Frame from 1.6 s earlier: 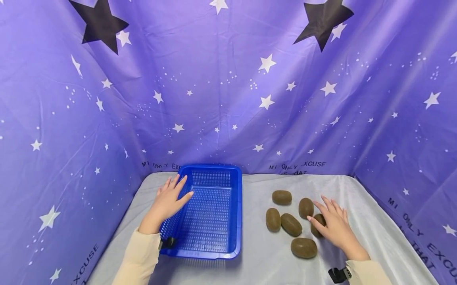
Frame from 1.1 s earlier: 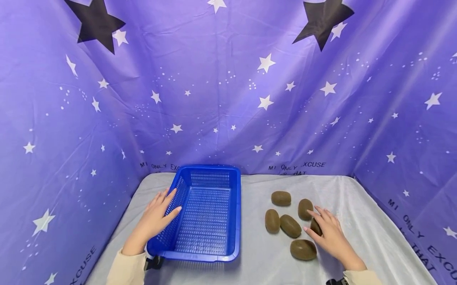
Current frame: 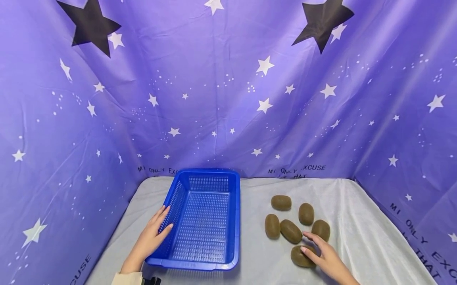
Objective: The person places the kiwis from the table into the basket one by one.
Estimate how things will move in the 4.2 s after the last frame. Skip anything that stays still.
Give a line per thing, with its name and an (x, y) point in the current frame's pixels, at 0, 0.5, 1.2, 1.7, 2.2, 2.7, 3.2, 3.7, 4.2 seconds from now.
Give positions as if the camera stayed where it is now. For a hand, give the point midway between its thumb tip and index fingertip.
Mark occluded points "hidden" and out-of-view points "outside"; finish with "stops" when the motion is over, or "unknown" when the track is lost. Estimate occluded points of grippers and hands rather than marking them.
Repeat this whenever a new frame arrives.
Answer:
brown kiwi: (303, 256) (303, 256) (305, 256) (302, 255) (294, 248) (281, 239) (265, 231) (245, 225) (230, 223)
left hand: (172, 217) (164, 217) stops
right hand: (306, 242) (305, 250) (304, 255) (300, 256) (293, 248) (281, 239) (265, 233) (245, 226) (229, 223)

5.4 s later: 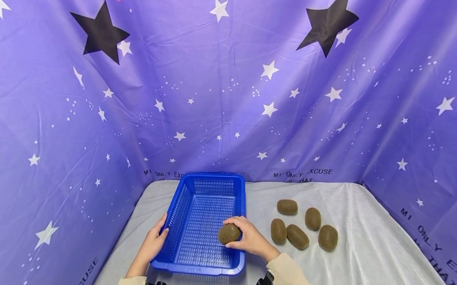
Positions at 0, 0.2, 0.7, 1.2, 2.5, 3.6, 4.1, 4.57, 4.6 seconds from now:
brown kiwi: (229, 234) (230, 235) (207, 240) stops
brown kiwi: (297, 237) (297, 237) (297, 237) (297, 237) (297, 236) (300, 234) (295, 228) (284, 224) (283, 224)
right hand: (227, 237) (227, 238) (234, 234) (256, 230) (298, 234) (302, 233) (298, 228) (288, 224) (287, 224)

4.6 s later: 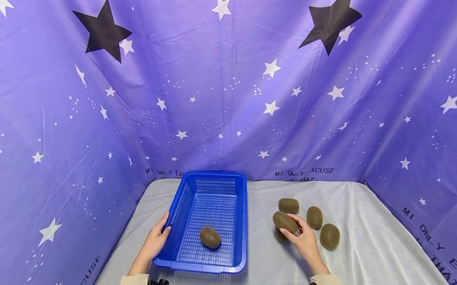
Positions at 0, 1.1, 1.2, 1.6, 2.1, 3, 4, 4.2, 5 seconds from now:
brown kiwi: (285, 222) (256, 213) (253, 213) (242, 213) (236, 216) (216, 239) stops
brown kiwi: (281, 234) (281, 234) (281, 234) (281, 234) (281, 234) (281, 234) (281, 234) (286, 229) (290, 227)
right hand: (288, 223) (259, 215) (256, 214) (244, 215) (237, 218) (253, 223) (281, 222) (283, 223) (290, 227)

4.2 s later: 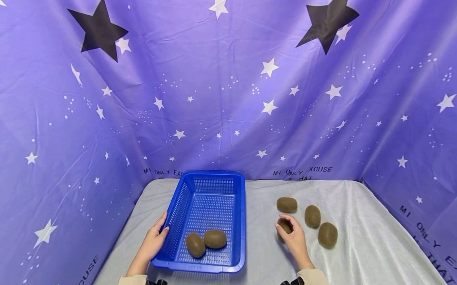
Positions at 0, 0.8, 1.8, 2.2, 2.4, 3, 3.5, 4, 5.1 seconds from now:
brown kiwi: (284, 229) (289, 228) (285, 225) (274, 225) (269, 222) (256, 215) (247, 215) (240, 217) (233, 222)
right hand: (282, 222) (288, 226) (287, 224) (274, 223) (268, 222) (254, 215) (244, 214) (237, 216) (229, 223)

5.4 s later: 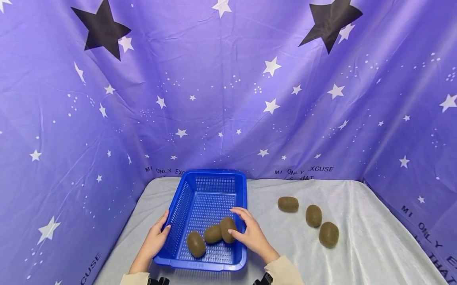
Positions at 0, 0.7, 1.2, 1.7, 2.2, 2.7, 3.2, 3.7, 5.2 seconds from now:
brown kiwi: (228, 230) (219, 254) stops
right hand: (232, 222) (248, 218) (260, 220) (274, 220) (288, 221) (305, 221) (320, 221) (332, 223) (331, 229)

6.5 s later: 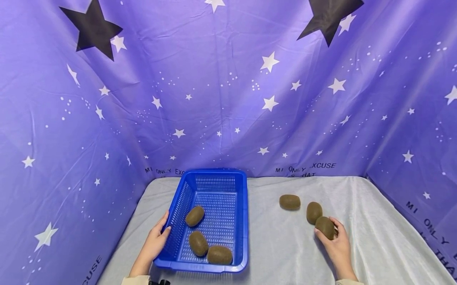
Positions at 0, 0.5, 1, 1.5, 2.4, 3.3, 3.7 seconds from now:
brown kiwi: (325, 228) (318, 227) (304, 225) (289, 225) (263, 222) (245, 220) (240, 221)
right hand: (327, 225) (320, 224) (305, 221) (289, 222) (264, 221) (245, 218) (238, 220)

